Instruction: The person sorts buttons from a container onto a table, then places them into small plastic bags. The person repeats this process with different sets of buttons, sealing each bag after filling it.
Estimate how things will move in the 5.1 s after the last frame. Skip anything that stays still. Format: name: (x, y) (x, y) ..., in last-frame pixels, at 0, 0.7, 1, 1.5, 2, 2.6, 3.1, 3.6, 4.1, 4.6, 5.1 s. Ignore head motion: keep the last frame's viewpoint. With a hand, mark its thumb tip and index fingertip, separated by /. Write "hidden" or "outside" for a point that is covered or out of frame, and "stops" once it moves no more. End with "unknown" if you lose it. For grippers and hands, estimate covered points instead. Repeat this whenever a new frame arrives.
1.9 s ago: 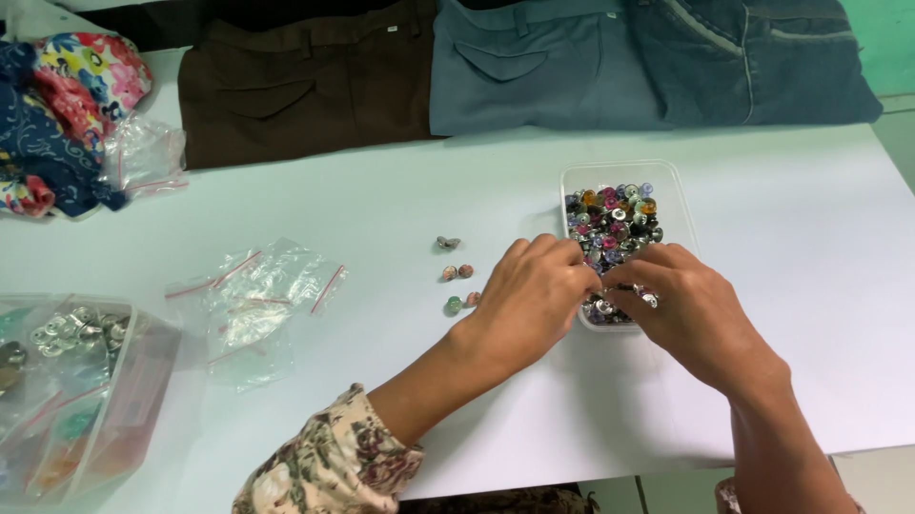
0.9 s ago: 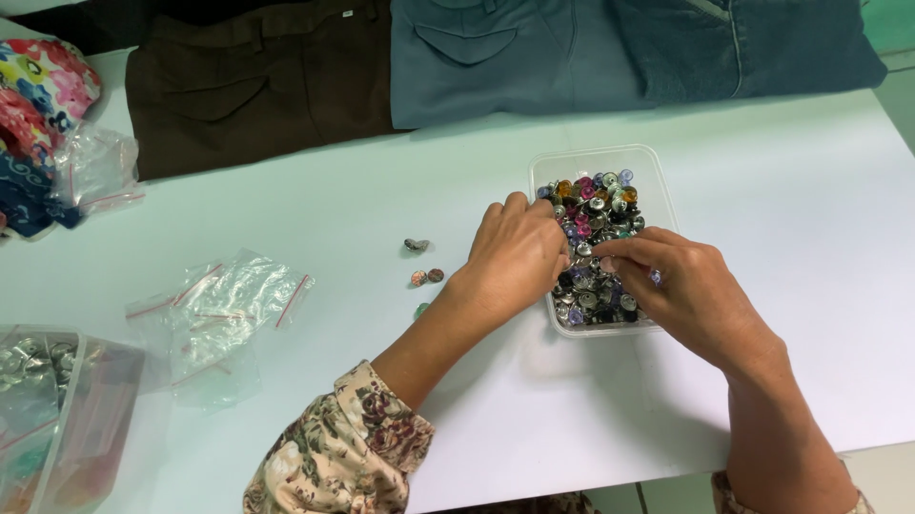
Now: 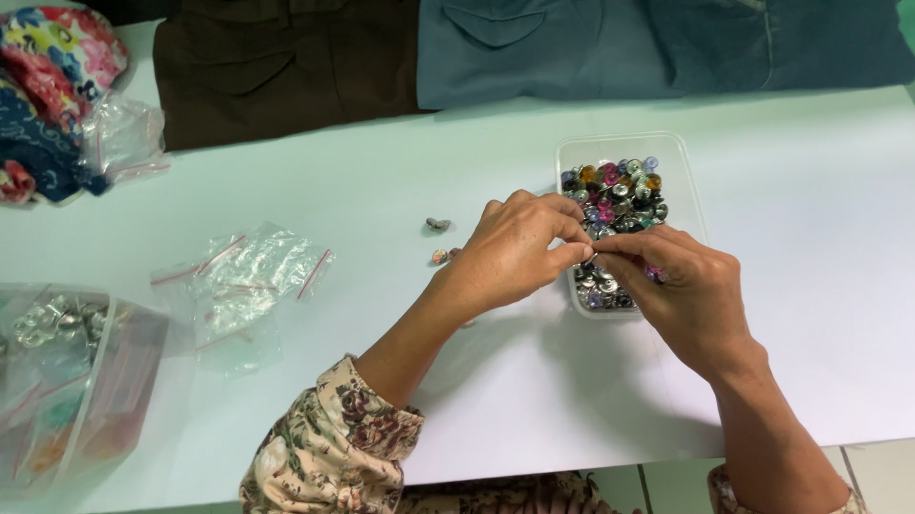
small clear zip bag with red seal: (295, 264) (295, 264) (295, 264) (295, 264) (289, 255) (357, 265) (403, 250) (401, 276) (379, 293) (375, 279) (369, 271)
pair of pink and bronze buttons: (592, 253) (456, 356) (457, 357) (449, 378) stops
left hand: (587, 248)/(586, 252) (453, 356)/(451, 355) (457, 359)/(457, 347) (326, 322)/(318, 298) (302, 314)/(298, 298) (352, 277)/(350, 269) (400, 252)/(384, 258) (408, 278)/(392, 275) (407, 330)/(410, 263) (399, 312)/(386, 247) (400, 300)/(384, 239)
right hand: (600, 258)/(600, 246) (465, 362)/(457, 349) (465, 366)/(457, 350) (365, 318)/(362, 305) (334, 276)/(340, 274) (370, 261)/(363, 257) (440, 264)/(422, 249) (407, 299)/(406, 296) (405, 312)/(397, 311) (441, 254)/(416, 243) (444, 242)/(434, 228)

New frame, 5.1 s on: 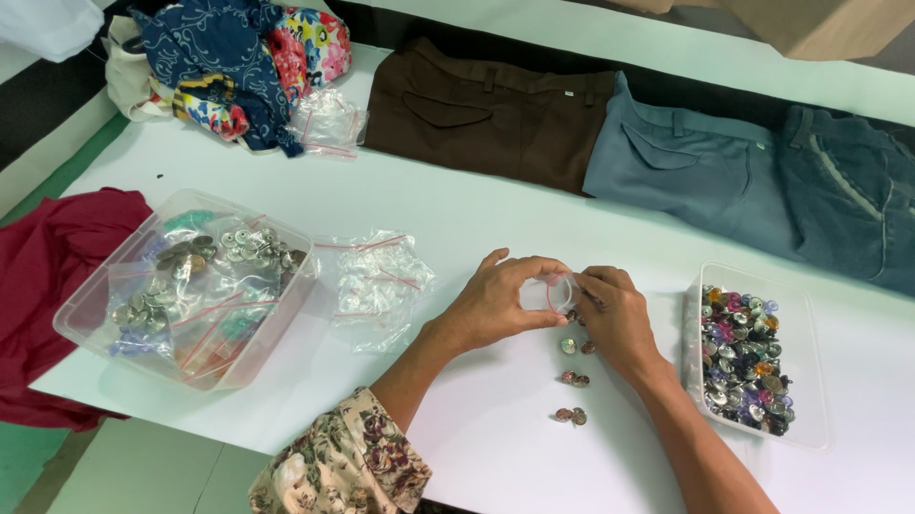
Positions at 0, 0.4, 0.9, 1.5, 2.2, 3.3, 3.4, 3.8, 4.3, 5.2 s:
pair of green and peach buttons: (576, 346) (576, 346) (576, 346) (576, 346) (576, 346) (576, 346) (576, 346) (570, 336) (592, 325) hidden
right hand: (581, 294)/(575, 280) (581, 295)/(575, 283) (586, 294)/(579, 280) (586, 306)/(587, 289) (575, 324)/(571, 312) (583, 346)/(582, 326) (573, 351)/(571, 329) (561, 354)/(559, 342) (590, 334)/(587, 324) (579, 378)/(566, 359)

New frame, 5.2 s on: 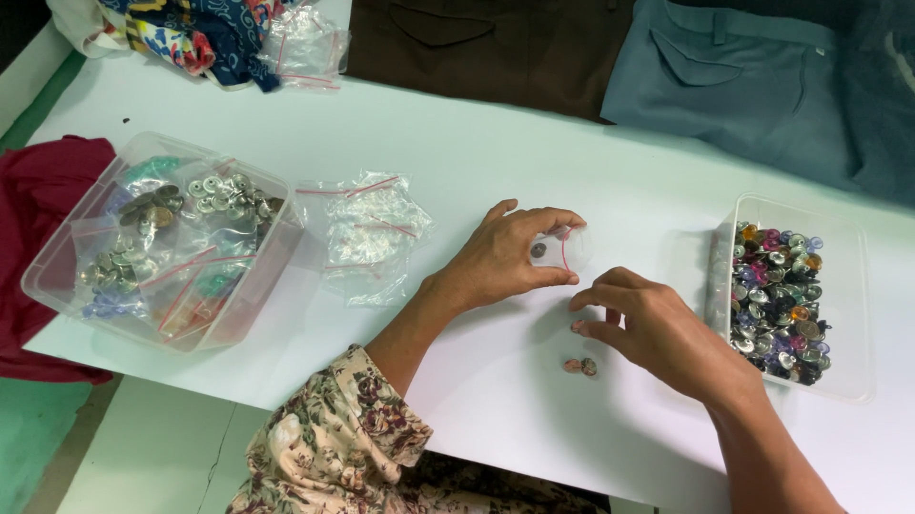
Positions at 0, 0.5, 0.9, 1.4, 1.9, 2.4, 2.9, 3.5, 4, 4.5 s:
small clear zip bag with red seal: (558, 250) (558, 251) (560, 254) (567, 264) (561, 247) (562, 249) (572, 271) (564, 236) (577, 242) (606, 235)
pair of reddish-brown buttons: (580, 327) (575, 323) (596, 302) (607, 263) hidden hidden hidden hidden hidden hidden
pair of pink and bronze buttons: (579, 366) (579, 366) (579, 366) (579, 366) (579, 366) (546, 373) (603, 274) hidden hidden hidden
left hand: (575, 286)/(578, 225) (576, 286)/(578, 226) (576, 291)/(581, 235) (584, 303)/(594, 247) (582, 281)/(586, 229) (580, 283)/(589, 230) (591, 310)/(606, 252) (575, 242)/(589, 207) (588, 272)/(594, 223) (575, 267)/(586, 216)
right hand: (590, 333)/(576, 311) (579, 335)/(570, 331) (602, 305)/(589, 305) (615, 271)/(604, 261) (581, 375)/(558, 355) (548, 379)/(544, 387) (614, 289)/(609, 278) (590, 266)/(603, 222) (576, 264)/(585, 259) (583, 256)/(588, 247)

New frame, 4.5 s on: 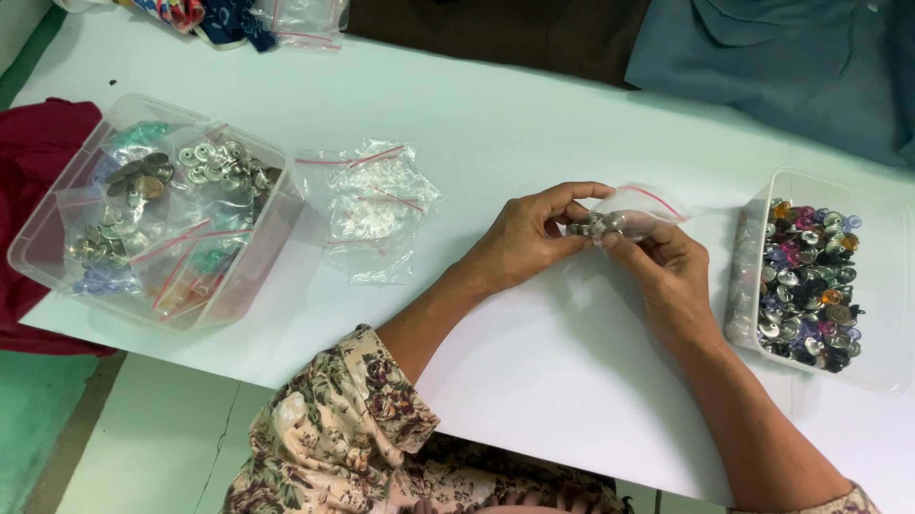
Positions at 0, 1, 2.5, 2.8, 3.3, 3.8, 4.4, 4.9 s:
small clear zip bag with red seal: (626, 214) (635, 203) (618, 219) (612, 228) (601, 216) (618, 209) (633, 212) (632, 223)
left hand: (591, 248)/(606, 192) (603, 235)/(599, 226) (600, 231)/(597, 236) (602, 250)/(593, 249) (596, 234)/(588, 248) (597, 221)/(594, 229) (607, 232)/(607, 221) (601, 238)/(600, 229)
right hand: (600, 237)/(606, 227) (609, 240)/(624, 198) (619, 236)/(643, 188) (624, 233)/(640, 189) (634, 231)/(657, 183) (621, 232)/(618, 237) (616, 233)/(620, 224) (639, 221)/(645, 213)

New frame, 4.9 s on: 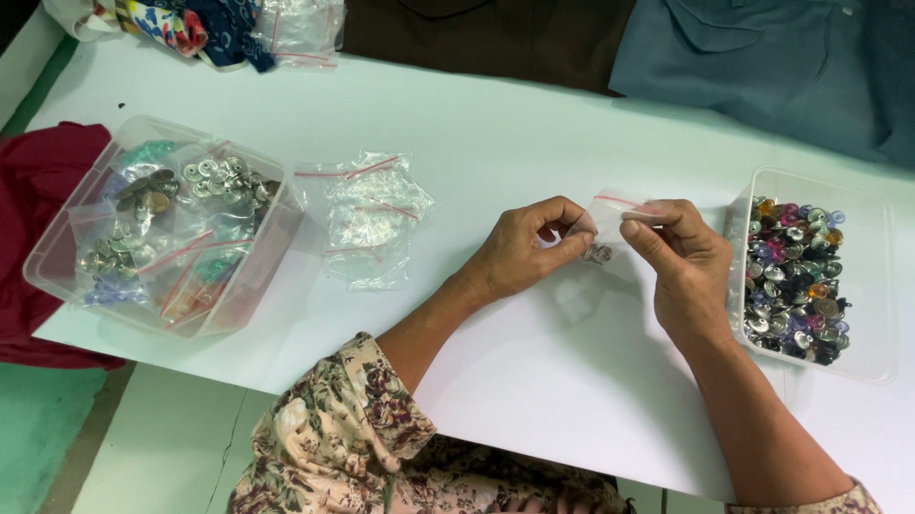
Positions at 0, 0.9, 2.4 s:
small clear zip bag with red seal: (619, 226) (599, 239) (598, 238)
right hand: (626, 223)/(631, 215) (578, 258)/(580, 248) (589, 254)/(584, 248)

